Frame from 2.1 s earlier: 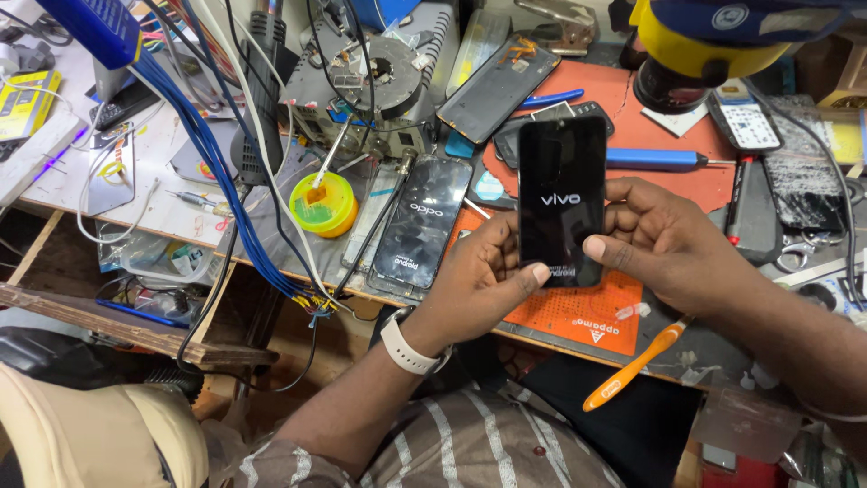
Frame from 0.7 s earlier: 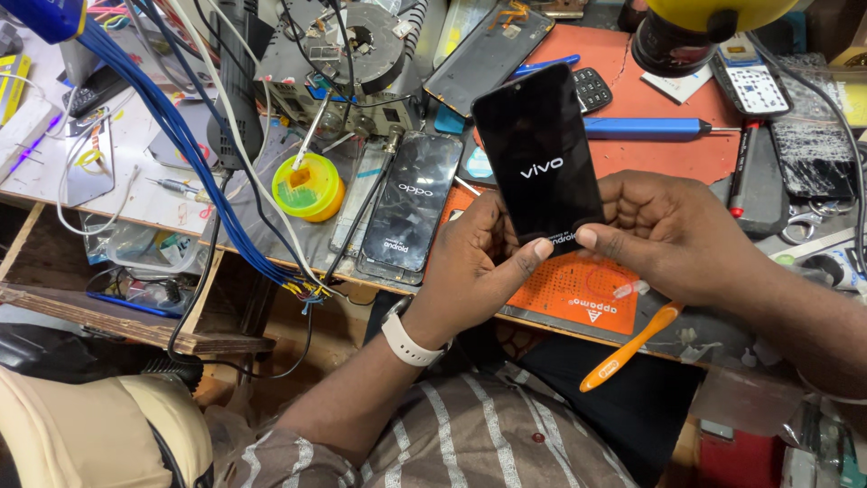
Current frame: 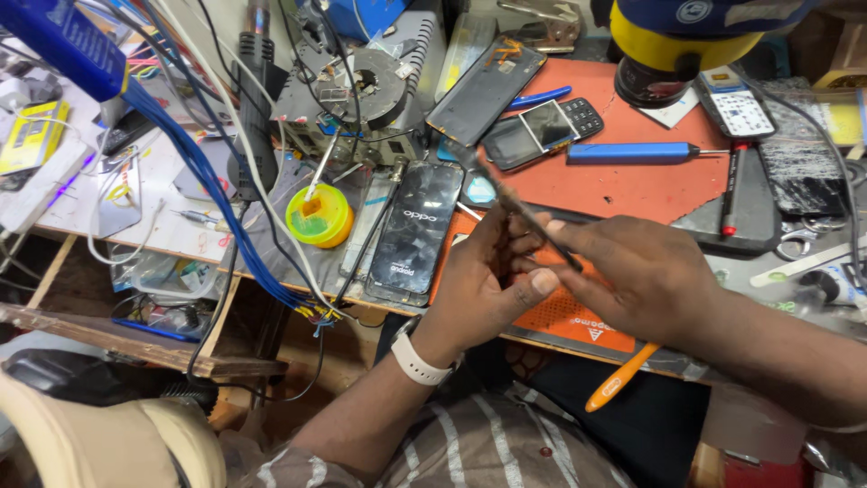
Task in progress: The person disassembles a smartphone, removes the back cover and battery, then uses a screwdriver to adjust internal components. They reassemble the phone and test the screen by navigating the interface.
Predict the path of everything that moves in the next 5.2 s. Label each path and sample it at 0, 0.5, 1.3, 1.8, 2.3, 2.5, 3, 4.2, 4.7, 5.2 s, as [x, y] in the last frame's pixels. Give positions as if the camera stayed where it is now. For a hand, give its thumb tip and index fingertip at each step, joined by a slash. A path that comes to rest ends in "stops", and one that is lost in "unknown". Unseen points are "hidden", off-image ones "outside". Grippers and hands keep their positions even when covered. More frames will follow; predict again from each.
Vivo smartphone with exposed battery: [526, 217] [480, 231] [490, 235] [489, 229] [483, 225] [483, 223] [489, 234] [503, 238] [497, 239] [488, 238]
left hand: [550, 275]/[523, 187] [534, 288]/[518, 191] [536, 292]/[537, 254] [536, 293]/[542, 251] [532, 291]/[541, 262] [532, 290]/[540, 267] [528, 267]/[539, 224] [518, 277]/[544, 216] [517, 278]/[544, 216] [514, 277]/[536, 209]
right hand: [559, 277]/[562, 231] [562, 282]/[568, 217] [577, 258]/[561, 234] [576, 266]/[560, 245] [568, 277]/[546, 245] [570, 280]/[554, 231] [572, 294]/[558, 253] [563, 264]/[565, 245] [569, 273]/[575, 240] [705, 143]/[708, 143]

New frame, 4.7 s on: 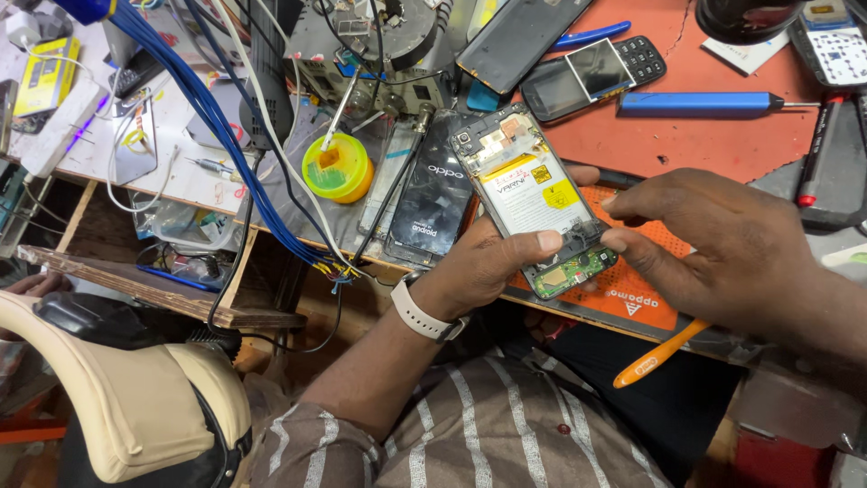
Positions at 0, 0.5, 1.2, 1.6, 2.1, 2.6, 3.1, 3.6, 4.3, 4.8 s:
Vivo smartphone with exposed battery: [532, 201] [523, 199] [501, 195] [512, 201] [576, 207] [343, 223] [418, 228] [451, 214] [476, 201] [486, 189]
thin metal pry tool: hidden hidden hidden hidden [521, 182] [521, 182] [521, 182] [513, 176] [656, 126] [669, 161]
left hand: [553, 245]/[586, 177] [550, 243]/[578, 169] [533, 238]/[554, 164] [561, 250]/[565, 170] [612, 276]/[623, 210] [416, 231]/[386, 155] [460, 252]/[457, 177] [479, 241]/[495, 178] [509, 229]/[523, 161] [528, 215]/[557, 219]
right hand: [611, 242]/[620, 205] [785, 98]/[788, 98] outside/[866, 78] [781, 290]/[811, 235] outside outside [616, 255]/[629, 224] [551, 203]/[559, 173] [669, 137]/[658, 124] [652, 193]/[633, 187]

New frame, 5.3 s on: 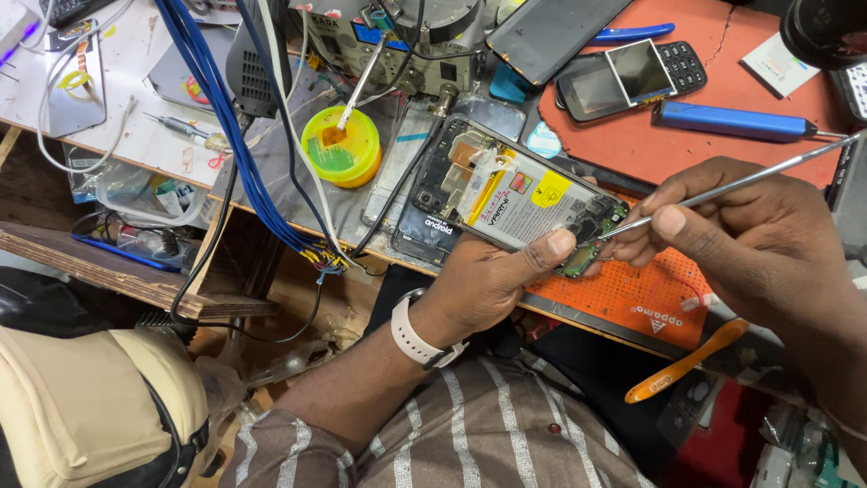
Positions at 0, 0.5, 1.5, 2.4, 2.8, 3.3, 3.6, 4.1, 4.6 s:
Vivo smartphone with exposed battery: [518, 195] [540, 203] [544, 202] [540, 202] stops
thin metal pry tool: [729, 187] [722, 187] [707, 191] [693, 194] [693, 193] stops
left hand: [560, 242]/[587, 240] [577, 255]/[604, 239] [574, 243]/[601, 225] [571, 244]/[600, 222] stops
right hand: [670, 220]/[647, 213] [663, 228]/[644, 223] [658, 221]/[645, 225] [656, 221]/[641, 226] stops

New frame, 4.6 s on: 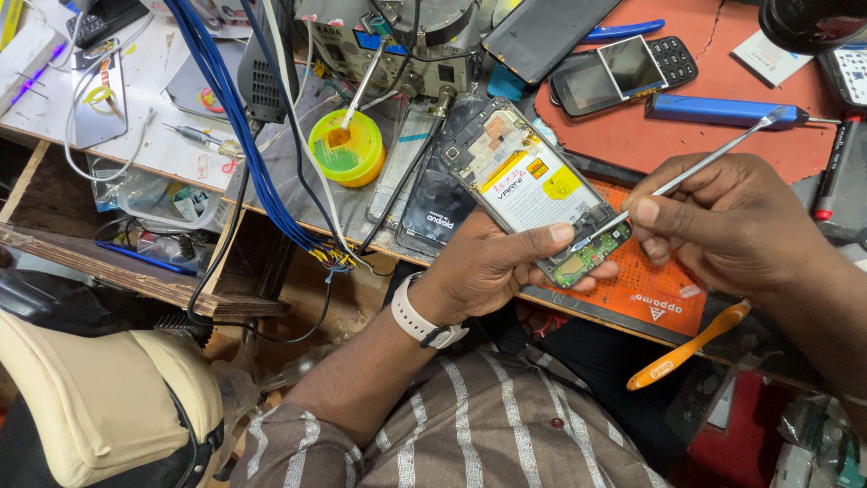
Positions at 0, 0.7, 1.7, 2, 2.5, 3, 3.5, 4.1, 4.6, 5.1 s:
thin metal pry tool: [677, 180] [696, 189] [689, 190] [686, 193] stops
left hand: [565, 228]/[590, 209] [575, 233]/[602, 218] [568, 233]/[596, 225] [569, 232]/[593, 227] [570, 234]/[596, 217] [572, 235]/[593, 228] [570, 231]/[593, 223] [568, 233]/[592, 221] [569, 234]/[592, 223] [567, 236]/[593, 216]
right hand: [648, 209]/[633, 213] [642, 227]/[632, 219] [632, 226]/[632, 231] [635, 230]/[628, 228] [636, 227]/[626, 228] [629, 225]/[621, 228] [627, 225]/[626, 234] [629, 228]/[625, 236] stops

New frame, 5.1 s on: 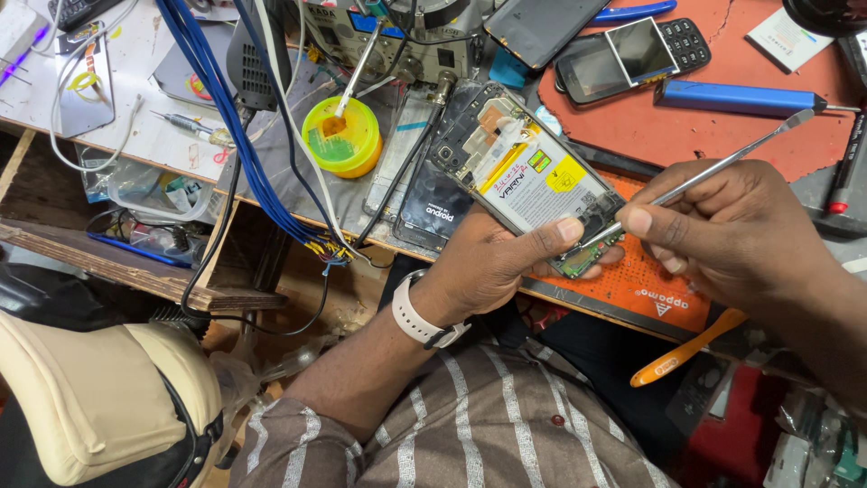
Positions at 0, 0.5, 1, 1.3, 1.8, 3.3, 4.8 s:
Vivo smartphone with exposed battery: [526, 180] [528, 178] [530, 181] [528, 180] [533, 185] [546, 195] [540, 193]
thin metal pry tool: [690, 183] [683, 184] [680, 181] [784, 195] [713, 111] hidden hidden
left hand: [572, 229]/[598, 208] [577, 226]/[601, 210] [579, 225]/[603, 212] [565, 215]/[592, 201] [562, 216]/[587, 194] [576, 214]/[597, 174] [562, 199]/[591, 175]
right hand: [639, 221]/[628, 227] [638, 215]/[633, 221] [635, 210]/[624, 223] [710, 200]/[706, 190] [711, 130]/[727, 105] [610, 278]/[609, 256] [620, 266]/[594, 251]

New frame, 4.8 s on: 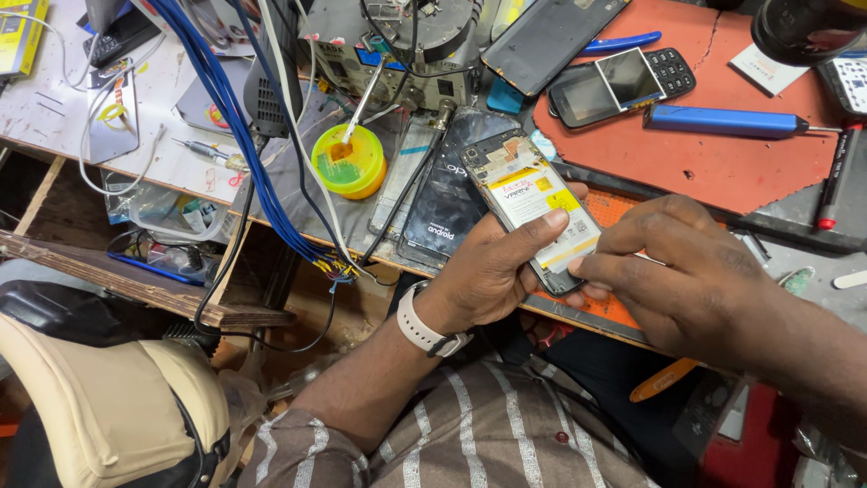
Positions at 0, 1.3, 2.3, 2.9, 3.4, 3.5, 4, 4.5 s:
Vivo smartphone with exposed battery: [534, 211] [521, 203] [524, 193] [526, 196] [522, 188] [520, 189] [527, 190] [534, 185]
left hand: [555, 218]/[584, 194] [568, 242]/[564, 184] [561, 279]/[585, 191] [563, 264]/[593, 192] [563, 274]/[587, 194] [563, 282]/[585, 197] [564, 260]/[587, 229] [564, 236]/[588, 232]
right hand: [613, 281]/[586, 267] [597, 270]/[597, 253] [594, 293]/[598, 260] [628, 287]/[594, 259] [601, 281]/[590, 257] [595, 283]/[591, 254] [591, 288]/[593, 251] [582, 285]/[594, 250]

